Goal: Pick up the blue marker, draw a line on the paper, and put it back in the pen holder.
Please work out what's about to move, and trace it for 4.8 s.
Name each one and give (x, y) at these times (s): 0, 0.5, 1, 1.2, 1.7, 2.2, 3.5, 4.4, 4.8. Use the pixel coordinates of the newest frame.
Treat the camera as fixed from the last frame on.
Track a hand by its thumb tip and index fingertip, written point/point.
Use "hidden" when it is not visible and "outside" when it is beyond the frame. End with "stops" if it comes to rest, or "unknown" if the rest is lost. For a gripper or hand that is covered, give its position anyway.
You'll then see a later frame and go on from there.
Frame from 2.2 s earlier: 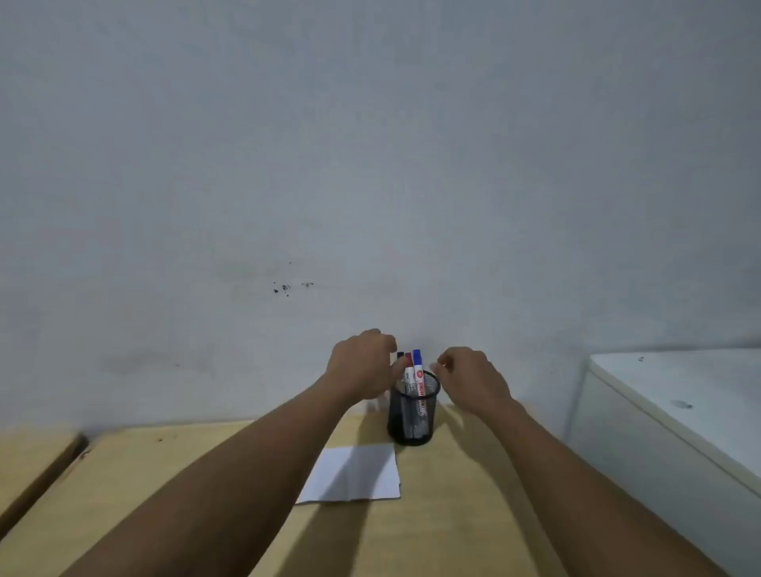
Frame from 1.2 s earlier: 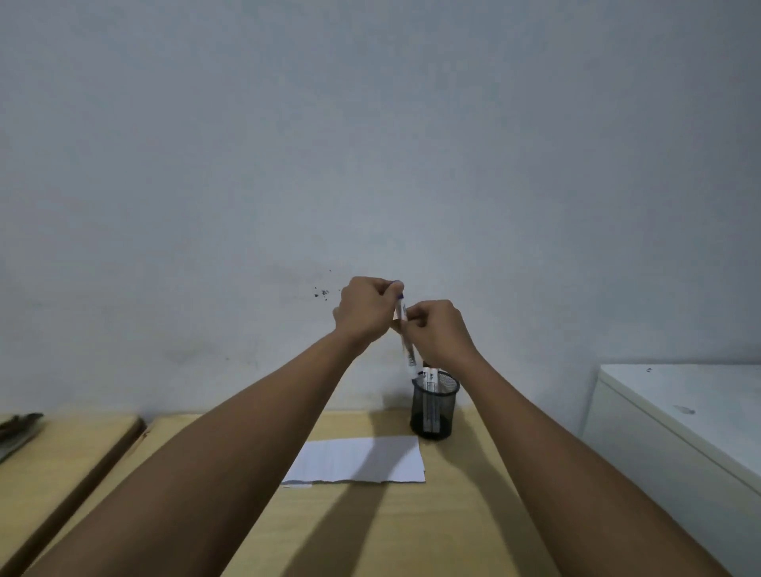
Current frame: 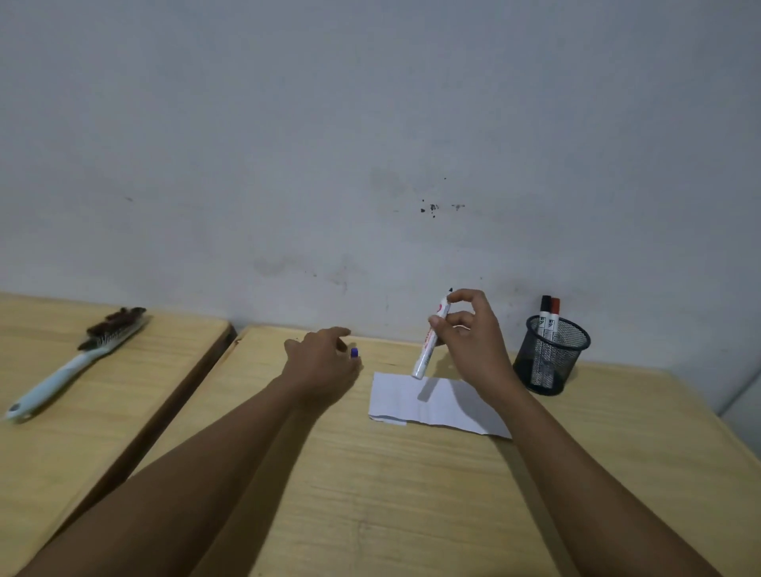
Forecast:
blue marker with white barrel: (432, 337) (410, 331) (422, 332) (411, 346) (410, 345) (437, 328) (693, 291) (582, 326) (569, 340)
blue marker cap: (353, 352) (351, 351) (351, 351) (351, 351) (351, 351) (351, 351) (623, 293) (594, 291) (574, 308)
left hand: (358, 356)/(351, 337) (376, 399)/(380, 393) (383, 393)/(385, 377) (377, 403)/(378, 388) (377, 402)/(378, 386) (376, 387)/(358, 363) (602, 294)/(599, 285) (568, 303)/(567, 292) (573, 300)/(566, 295)
right hand: (433, 317)/(444, 303) (383, 339)/(388, 347) (393, 344)/(395, 349) (383, 355)/(386, 360) (382, 358)/(384, 362) (407, 331)/(406, 341) (642, 274)/(612, 312) (581, 305)/(594, 277) (579, 311)/(573, 295)

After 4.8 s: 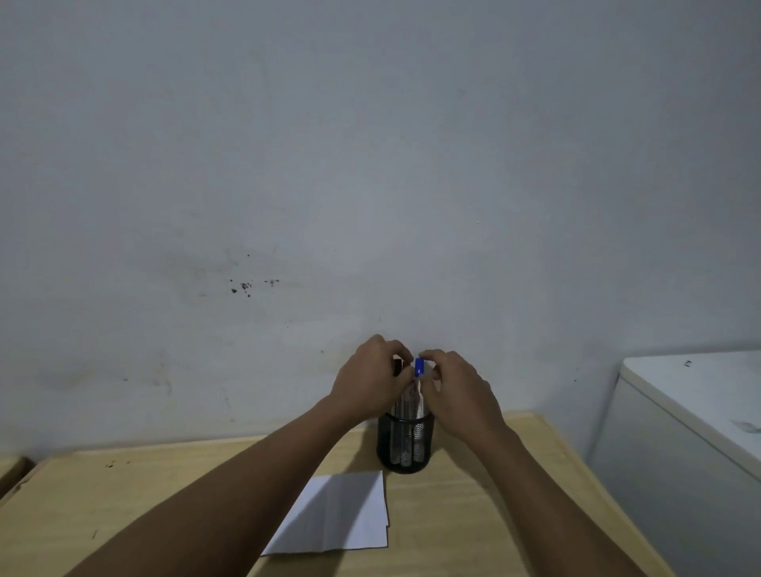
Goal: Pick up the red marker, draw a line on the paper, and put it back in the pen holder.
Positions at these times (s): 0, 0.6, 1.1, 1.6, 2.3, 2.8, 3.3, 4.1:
red marker with white barrel: (407, 410) (351, 318) (254, 374) (217, 406) (254, 435) (229, 450) (235, 455) (226, 464)
red marker cap: hidden (313, 291) (215, 347) (191, 379) (181, 439) (176, 471) stops
left hand: (412, 360)/(409, 354) (302, 281)/(306, 276) (187, 347)/(203, 346) (169, 364)/(183, 380) (176, 467)/(176, 435) (185, 526)/(193, 506) (187, 528)/(197, 504) (189, 530)/(196, 508)
right hand: (422, 370)/(419, 351) (384, 329)/(387, 321) (233, 354)/(228, 355) (186, 407)/(194, 383) (238, 443)/(243, 429) (208, 457)/(211, 469) (213, 465)/(219, 473) (209, 479)/(211, 489)

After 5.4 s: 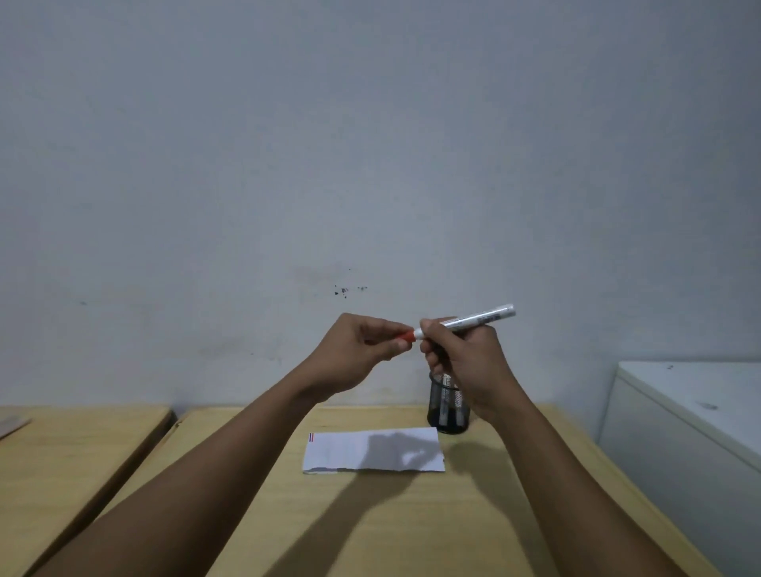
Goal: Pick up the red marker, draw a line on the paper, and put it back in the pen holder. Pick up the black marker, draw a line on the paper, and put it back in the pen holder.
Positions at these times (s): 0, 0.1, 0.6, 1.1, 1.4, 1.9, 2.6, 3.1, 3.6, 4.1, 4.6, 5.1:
red marker with white barrel: (461, 324) (475, 318) (473, 315) (478, 340) (468, 362) (456, 385) stops
black marker with white barrel: (446, 401) (446, 401) (446, 401) (446, 401) (447, 385) (438, 354) (400, 327) (378, 346) (366, 370) (348, 381) (340, 383) (355, 385)
red marker cap: (408, 337) (420, 330) (452, 314) (481, 317) (468, 342) (465, 348) (460, 357) stops
black marker cap: (450, 356) (450, 356) (450, 356) (450, 356) (448, 356) (433, 328) (355, 324) (336, 342) (326, 368) (310, 378) (300, 381) (289, 411)
left hand: (405, 344)/(411, 332) (421, 336)/(425, 326) (456, 315)/(455, 308) (454, 351)/(447, 333) (452, 363)/(449, 349) (440, 331)/(438, 317) (352, 315)/(356, 319) (333, 328)/(337, 337) (324, 359)/(327, 365) (315, 366)/(315, 378) (307, 360)/(306, 382) (295, 412)/(291, 398)
right hand: (424, 321)/(416, 335) (437, 315)/(428, 331) (462, 327)/(467, 308) (473, 334)/(482, 306) (464, 354)/(467, 331) (460, 341)/(461, 325) (384, 314)/(381, 327) (363, 334)/(359, 343) (350, 366)/(348, 363) (332, 384)/(329, 375) (326, 385)/(322, 377) (337, 392)/(340, 385)

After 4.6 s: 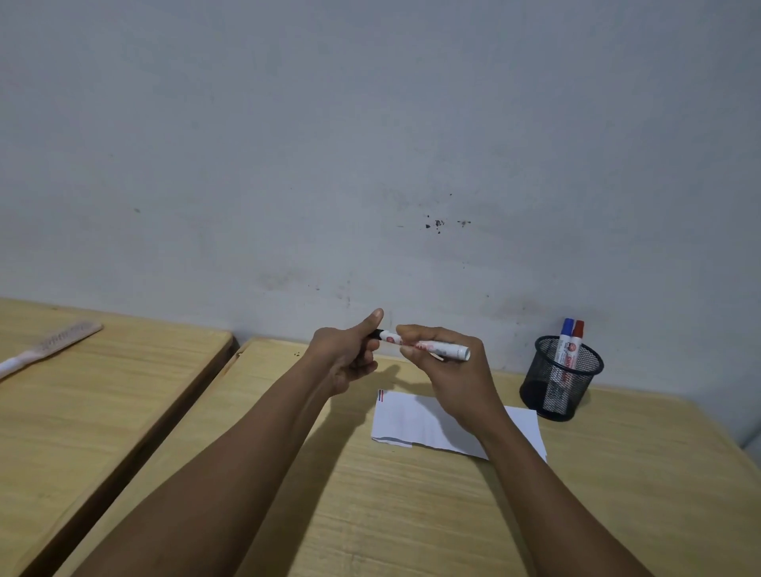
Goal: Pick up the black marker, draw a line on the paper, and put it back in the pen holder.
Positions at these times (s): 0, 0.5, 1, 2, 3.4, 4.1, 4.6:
black marker with white barrel: (421, 344) (438, 347) (430, 365) (423, 371) (493, 345) (679, 297) (690, 262)
black marker cap: (373, 334) (355, 362) (357, 374) (357, 374) hidden (546, 316) (590, 272)
left hand: (384, 311)/(380, 337) (363, 366)/(358, 348) (380, 395)/(360, 380) (391, 425)/(378, 403) (370, 365)/(368, 366) (546, 326)/(545, 311) (599, 281)/(595, 268)
right hand: (407, 348)/(404, 338) (418, 357)/(422, 348) (403, 367)/(402, 370) (393, 377)/(395, 386) (453, 342)/(452, 351) (575, 285)/(560, 312) (645, 255)/(627, 309)

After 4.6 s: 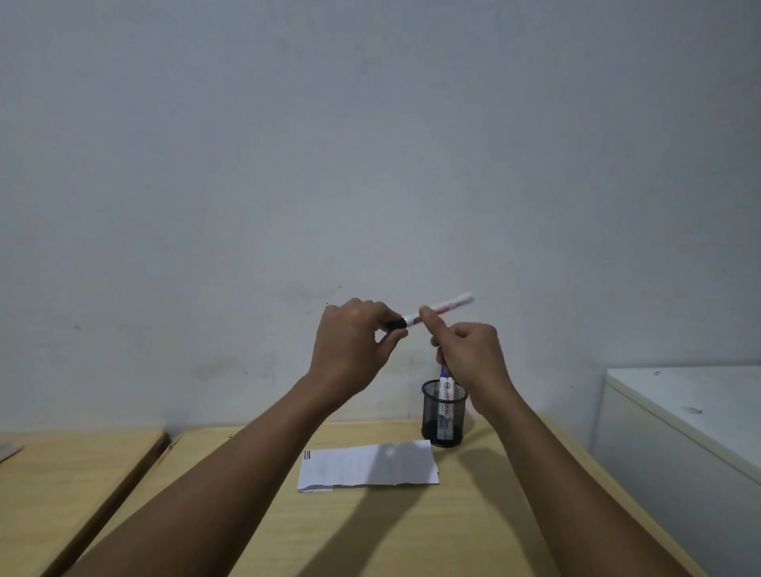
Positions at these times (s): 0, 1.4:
black marker with white barrel: (432, 312) (451, 393)
black marker cap: (396, 324) (451, 368)
left hand: (405, 328)/(401, 321) (451, 401)/(435, 384)
right hand: (423, 311)/(430, 343) (451, 375)/(451, 357)

